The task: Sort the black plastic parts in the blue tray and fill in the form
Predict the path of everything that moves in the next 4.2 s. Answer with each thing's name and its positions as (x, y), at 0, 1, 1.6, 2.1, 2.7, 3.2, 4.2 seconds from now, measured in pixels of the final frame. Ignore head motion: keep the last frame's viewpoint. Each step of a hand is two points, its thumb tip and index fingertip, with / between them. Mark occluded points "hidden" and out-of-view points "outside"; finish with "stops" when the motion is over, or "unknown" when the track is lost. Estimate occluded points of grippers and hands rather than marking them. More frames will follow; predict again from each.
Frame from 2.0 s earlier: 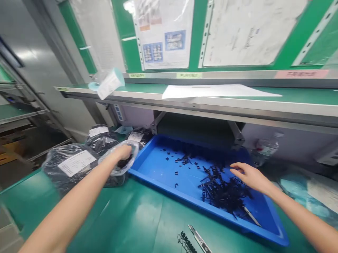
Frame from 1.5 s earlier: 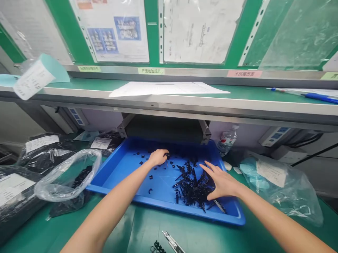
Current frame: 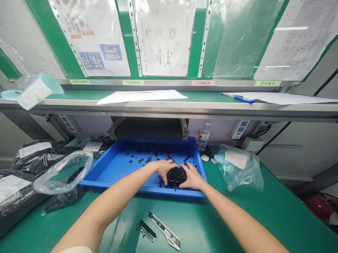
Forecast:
bunch of black plastic sprues: (176, 176) (185, 166) (97, 180) hidden hidden hidden hidden
left hand: (164, 188)/(179, 168) (173, 181)/(187, 154) (54, 209)/(91, 163) unknown
right hand: (180, 190)/(180, 166) (192, 178)/(189, 151) (96, 195)/(97, 159) unknown

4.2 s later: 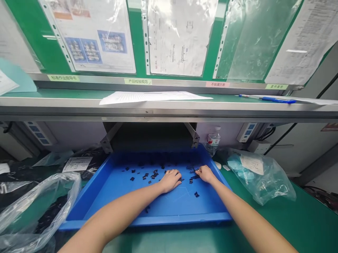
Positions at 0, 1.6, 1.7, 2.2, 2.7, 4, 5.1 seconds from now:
handful of small black plastic clips: hidden hidden hidden hidden (138, 192) hidden (139, 166)
handful of small black plastic clips: (198, 171) (191, 187) (190, 188) (206, 189) hidden hidden (171, 169)
left hand: (180, 183)/(181, 180) (106, 210)/(113, 197) (133, 206)/(140, 192) (155, 193)/(159, 192) (140, 190)/(141, 192) (149, 218)/(149, 211) (137, 174)/(143, 171)
right hand: (192, 167)/(196, 170) (186, 193)/(186, 190) (188, 192)/(187, 191) (208, 184)/(205, 182) outside (150, 190)/(151, 184) (168, 163)/(166, 168)

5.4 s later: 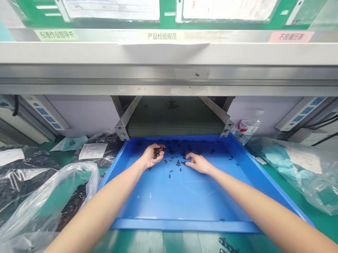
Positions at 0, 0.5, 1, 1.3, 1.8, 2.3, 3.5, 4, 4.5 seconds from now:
handful of small black plastic clips: (158, 152) (179, 164) (160, 149) (168, 147) (162, 142) (163, 143) (175, 139) (179, 142) (159, 140)
handful of small black plastic clips: (189, 159) (204, 159) (185, 154) (194, 153) (210, 150) hidden (194, 145) hidden hidden
left hand: (160, 146)/(164, 150) (179, 166)/(180, 164) (164, 143)/(165, 150) (171, 151)/(172, 150) (164, 143)/(165, 145) (165, 144)/(163, 144) (177, 142)/(178, 140) (181, 144)/(181, 144) (163, 140)/(163, 141)
right hand: (187, 162)/(188, 161) (201, 154)/(200, 154) (183, 158)/(183, 153) (190, 160)/(187, 158) (208, 144)/(207, 148) unknown

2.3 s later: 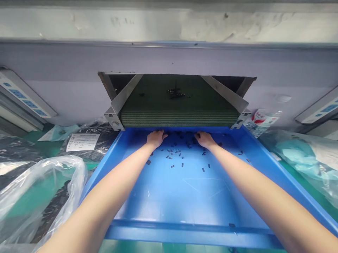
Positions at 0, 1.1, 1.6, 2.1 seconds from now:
handful of small black plastic clips: (163, 134) (177, 131) (181, 134) (159, 131)
left hand: (166, 135)/(164, 135) (180, 134)/(180, 131) (184, 136)/(184, 136) (164, 131)/(164, 133)

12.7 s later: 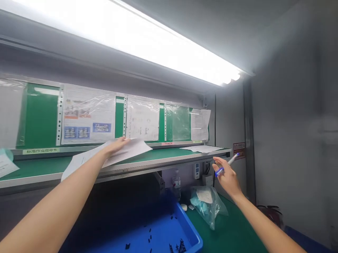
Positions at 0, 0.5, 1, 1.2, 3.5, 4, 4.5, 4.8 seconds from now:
blank paper form: (108, 155) (102, 166) (103, 183) hidden hidden hidden hidden hidden
paper form with handwritten entries: (202, 149) (199, 150) outside outside outside stops
blue ballpoint pen: (227, 164) (215, 152) outside hidden hidden hidden hidden outside
left hand: (131, 137)/(125, 137) (111, 170)/(106, 169) outside unknown
right hand: (212, 164)/(211, 159) (206, 155)/(201, 154) unknown

